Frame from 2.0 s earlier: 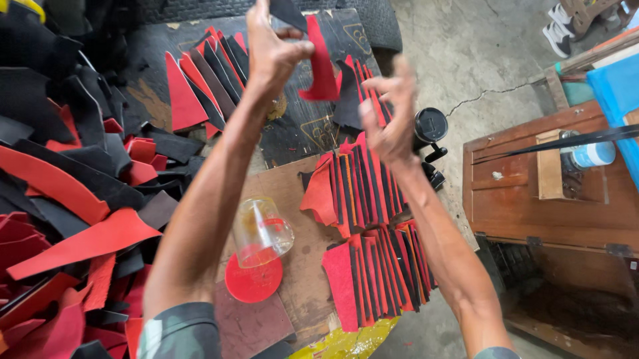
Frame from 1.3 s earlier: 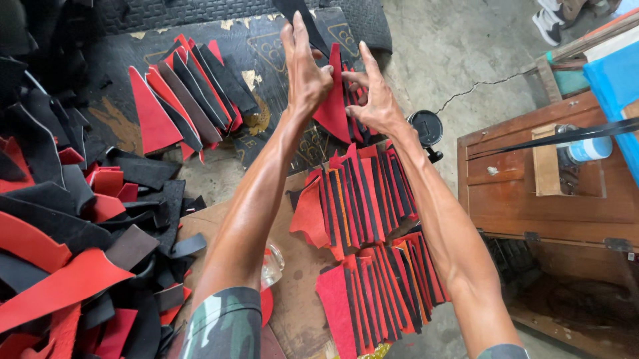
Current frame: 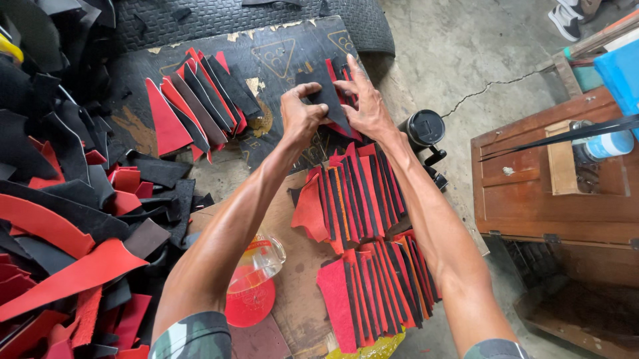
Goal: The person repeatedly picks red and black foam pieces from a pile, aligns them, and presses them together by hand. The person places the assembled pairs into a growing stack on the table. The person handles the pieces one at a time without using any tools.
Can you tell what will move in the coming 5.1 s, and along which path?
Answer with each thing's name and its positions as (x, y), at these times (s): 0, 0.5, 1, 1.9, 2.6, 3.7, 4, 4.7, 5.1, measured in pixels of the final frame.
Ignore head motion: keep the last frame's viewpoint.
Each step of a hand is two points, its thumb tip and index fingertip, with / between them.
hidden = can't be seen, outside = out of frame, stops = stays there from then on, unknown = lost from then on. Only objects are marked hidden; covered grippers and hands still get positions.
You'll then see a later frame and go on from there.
red triangular foam piece: (167, 123) (167, 123) (160, 135) (143, 164) (238, 312) (268, 324) (258, 316) (240, 310) (243, 314)
left hand: (326, 105)/(321, 84) (328, 113)/(325, 96) (183, 78)/(175, 67) (141, 153)/(130, 158) (241, 340)/(232, 308) outside/(255, 298) (264, 350)/(238, 293) (241, 347)/(214, 287) (245, 350)/(225, 288)
right hand: (339, 108)/(354, 53) (353, 104)/(355, 57) (347, 107)/(335, 58) (316, 246)/(288, 223) (304, 223)/(277, 202) (290, 328)/(272, 302) (286, 353)/(270, 325) outside (294, 223)/(271, 182)

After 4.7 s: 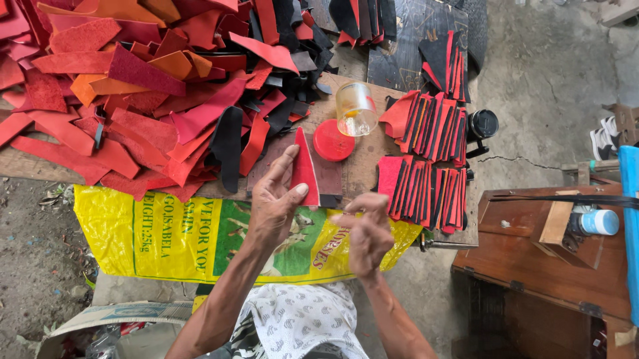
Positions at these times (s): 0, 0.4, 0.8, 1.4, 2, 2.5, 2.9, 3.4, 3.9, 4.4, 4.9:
red triangular foam piece: (305, 174) (302, 180) (306, 179) (319, 185) (321, 186) (321, 187) (323, 189) (317, 179) (311, 172) (313, 173) (308, 169)
left hand: (305, 189)/(295, 147) (304, 194)/(299, 155) (307, 195)/(303, 157) (317, 204)/(319, 158) (319, 205)/(322, 157) (318, 205)/(322, 157) (321, 207)/(325, 161) (319, 197)/(316, 149) (312, 190)/(306, 144) (315, 192)/(308, 145) (310, 185)/(303, 141)
right hand: (352, 221)/(338, 211) (349, 154)/(350, 114) (351, 153)/(351, 120) (336, 181)/(340, 150) (340, 181)/(337, 148) (337, 191)/(336, 164) (342, 182)/(340, 151) (337, 210)/(335, 183) (332, 220)/(330, 196) (330, 213)/(331, 189) (333, 232)/(328, 206)

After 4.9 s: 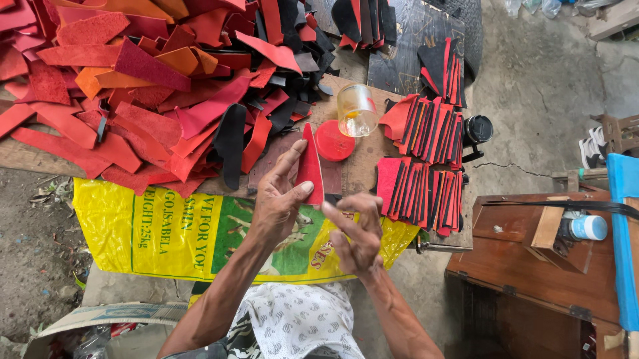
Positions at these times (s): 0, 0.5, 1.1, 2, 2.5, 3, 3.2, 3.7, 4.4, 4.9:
red triangular foam piece: (310, 170) (324, 192) (385, 96) (429, 99) (436, 103) (469, 87) (471, 68) (467, 80) (454, 91) (441, 99)
left hand: (312, 186)/(305, 142) (318, 207)/(325, 164) (366, 112)/(384, 92) (444, 79)/(447, 84) (451, 82)/(452, 86) (459, 82)/(468, 84) (457, 72)/(461, 69) (465, 89)/(464, 78) (398, 89)/(407, 82) (398, 90)/(409, 84)
right hand: (333, 232)/(328, 206) (348, 189)/(350, 160) (445, 168)/(462, 145) (448, 175)/(466, 159) (446, 175)/(462, 160) (472, 119)/(500, 108) (462, 114)/(484, 107) (463, 98)/(499, 88) (461, 75)/(487, 49) (453, 86)/(480, 64)

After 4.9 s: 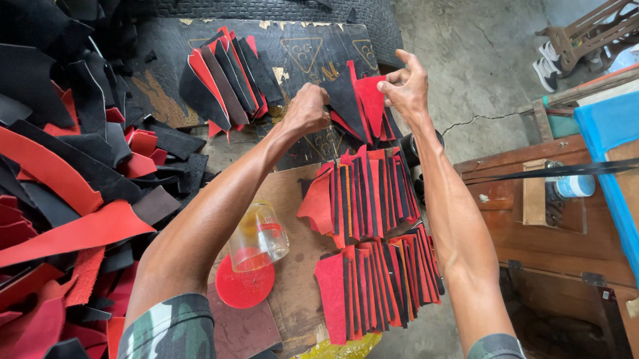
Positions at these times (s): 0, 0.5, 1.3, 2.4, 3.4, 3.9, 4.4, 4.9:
red triangular foam piece: (371, 99) (405, 66) (374, 100) (372, 98) (214, 306) (218, 313) (229, 299) (238, 292)
left hand: (319, 111)/(330, 98) (292, 96)/(310, 78) (292, 93)/(302, 71) (287, 93)/(299, 70) (213, 304)/(179, 256) (212, 315)/(176, 286) (229, 308)/(222, 283) (247, 315)/(236, 272)
right hand: (379, 82)/(399, 46) (421, 80)/(440, 53) (378, 116)/(405, 96) (375, 118)/(397, 98) (296, 242)/(283, 214) (287, 208)/(268, 177) (291, 216)/(267, 189) (277, 275)/(267, 258)

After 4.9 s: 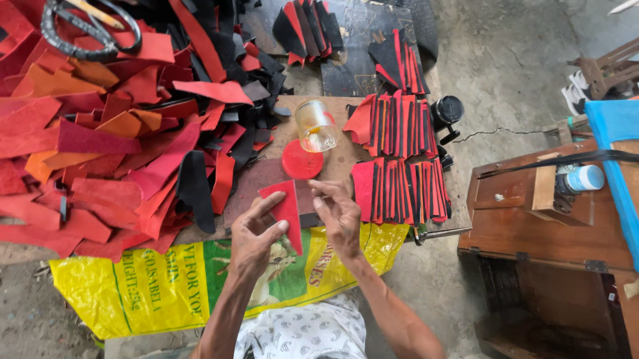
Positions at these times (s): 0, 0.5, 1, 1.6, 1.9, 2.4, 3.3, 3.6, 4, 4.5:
red triangular foam piece: (285, 207) (294, 208) (292, 206) (285, 198) (274, 191) (272, 189) (300, 203) (305, 201) (305, 196) (326, 218)
left hand: (290, 224)/(284, 194) (302, 227)/(296, 191) (301, 226)/(294, 189) (298, 220)/(287, 180) (294, 214)/(272, 172) (290, 210)/(267, 172) (299, 233)/(297, 185) (304, 230)/(300, 185) (313, 230)/(303, 185) (294, 253)/(309, 246)
right hand: (317, 200)/(312, 183) (314, 201)/(310, 178) (316, 208)/(310, 188) (313, 227)/(308, 202) (306, 235)/(303, 212) (310, 241)/(306, 220) (323, 196)/(318, 168) (325, 209)/(321, 182) (329, 212)/(322, 187) (325, 218)/(312, 176)

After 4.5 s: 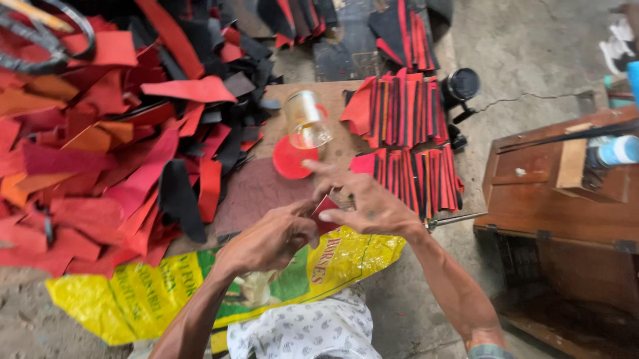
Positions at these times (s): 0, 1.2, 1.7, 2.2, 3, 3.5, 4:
red triangular foam piece: (326, 214) (388, 39) (389, 44) (385, 33) stops
black foam piece: (274, 15) (274, 15) (274, 15) (274, 15) (265, 7) outside (280, 193)
left hand: (297, 248)/(312, 241) (379, 42)/(358, 26) (380, 49)/(361, 34) unknown
right hand: (325, 213)/(310, 168) (439, 74)/(460, 30) (408, 75)/(412, 30) (412, 59)/(414, 23) (324, 192)/(313, 150) (327, 183)/(310, 148) (322, 188)/(326, 160)

